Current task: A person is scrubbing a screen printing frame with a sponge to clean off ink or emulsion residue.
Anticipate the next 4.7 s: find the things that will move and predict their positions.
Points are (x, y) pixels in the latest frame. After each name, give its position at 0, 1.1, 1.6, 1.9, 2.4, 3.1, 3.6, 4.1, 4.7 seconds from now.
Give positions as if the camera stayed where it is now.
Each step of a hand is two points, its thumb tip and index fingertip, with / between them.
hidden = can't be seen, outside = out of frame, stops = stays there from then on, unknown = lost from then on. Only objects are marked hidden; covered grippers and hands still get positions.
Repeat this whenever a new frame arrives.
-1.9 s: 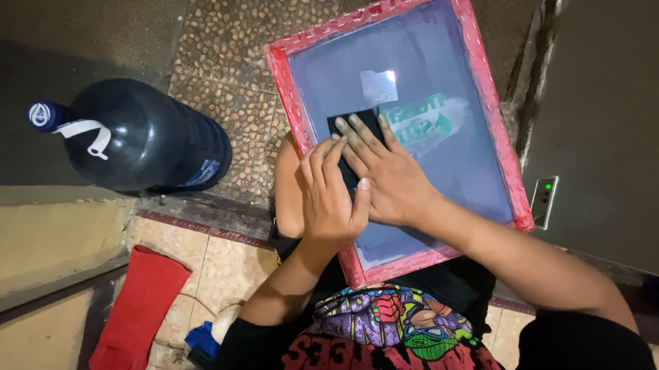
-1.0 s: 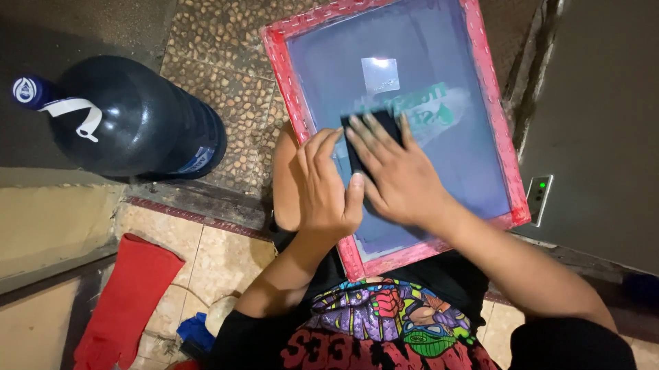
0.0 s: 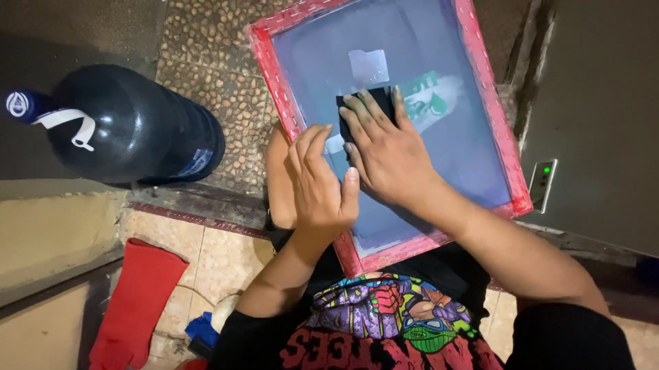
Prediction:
black scrubbing sponge: (368, 121) (378, 130) (377, 124) (429, 93) (381, 114) (436, 94) (434, 84) (403, 100) (373, 125)
right hand: (346, 143)/(341, 109) (347, 160)/(352, 116) (348, 150)/(353, 106) (377, 112)/(400, 79) (357, 136)/(363, 98) (383, 115)/(428, 69) (372, 102)/(432, 60) (354, 127)/(401, 80) (338, 149)/(372, 95)

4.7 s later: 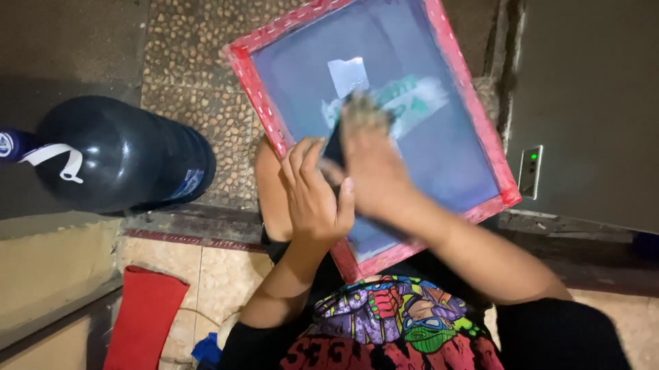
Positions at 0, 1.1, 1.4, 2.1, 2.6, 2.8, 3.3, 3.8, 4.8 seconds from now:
black scrubbing sponge: (356, 132) (391, 104) (420, 91) (360, 147) (403, 102) (361, 143) (356, 163) (395, 120) (378, 145)
right hand: (325, 159)/(352, 103) (349, 139)/(380, 87) (363, 122)/(401, 74) (338, 177)/(344, 126) (358, 139)/(380, 90) (338, 165)/(354, 116) (346, 186)/(341, 137) (368, 143)/(366, 115) (368, 158)/(360, 129)

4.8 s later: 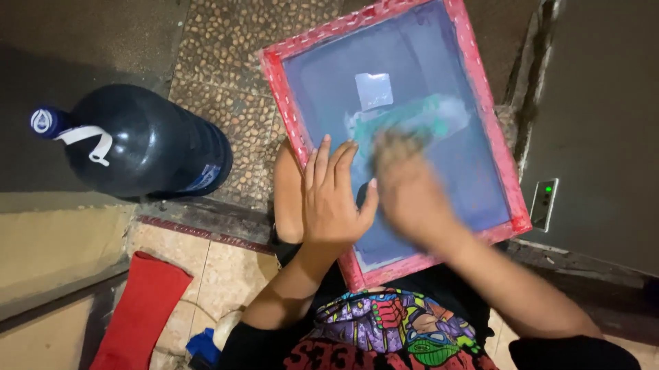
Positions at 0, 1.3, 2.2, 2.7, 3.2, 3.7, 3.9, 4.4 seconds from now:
black scrubbing sponge: (397, 156) (505, 133) (484, 149) (524, 118) (484, 133) (479, 132) (501, 119) (473, 137)
left hand: (373, 181)/(357, 145) (425, 160)/(426, 131) (433, 159)/(435, 122) (431, 160)/(439, 128) (402, 155)/(394, 117) (409, 163)/(410, 125) (409, 163)/(414, 130) (406, 165)/(417, 137)
right hand: (387, 168)/(382, 139) (466, 145)/(481, 117) (462, 152)/(464, 126) (475, 133)/(500, 95) (455, 144)/(471, 106) (447, 146)/(462, 106) (457, 133)/(487, 93) (441, 152)/(453, 117)

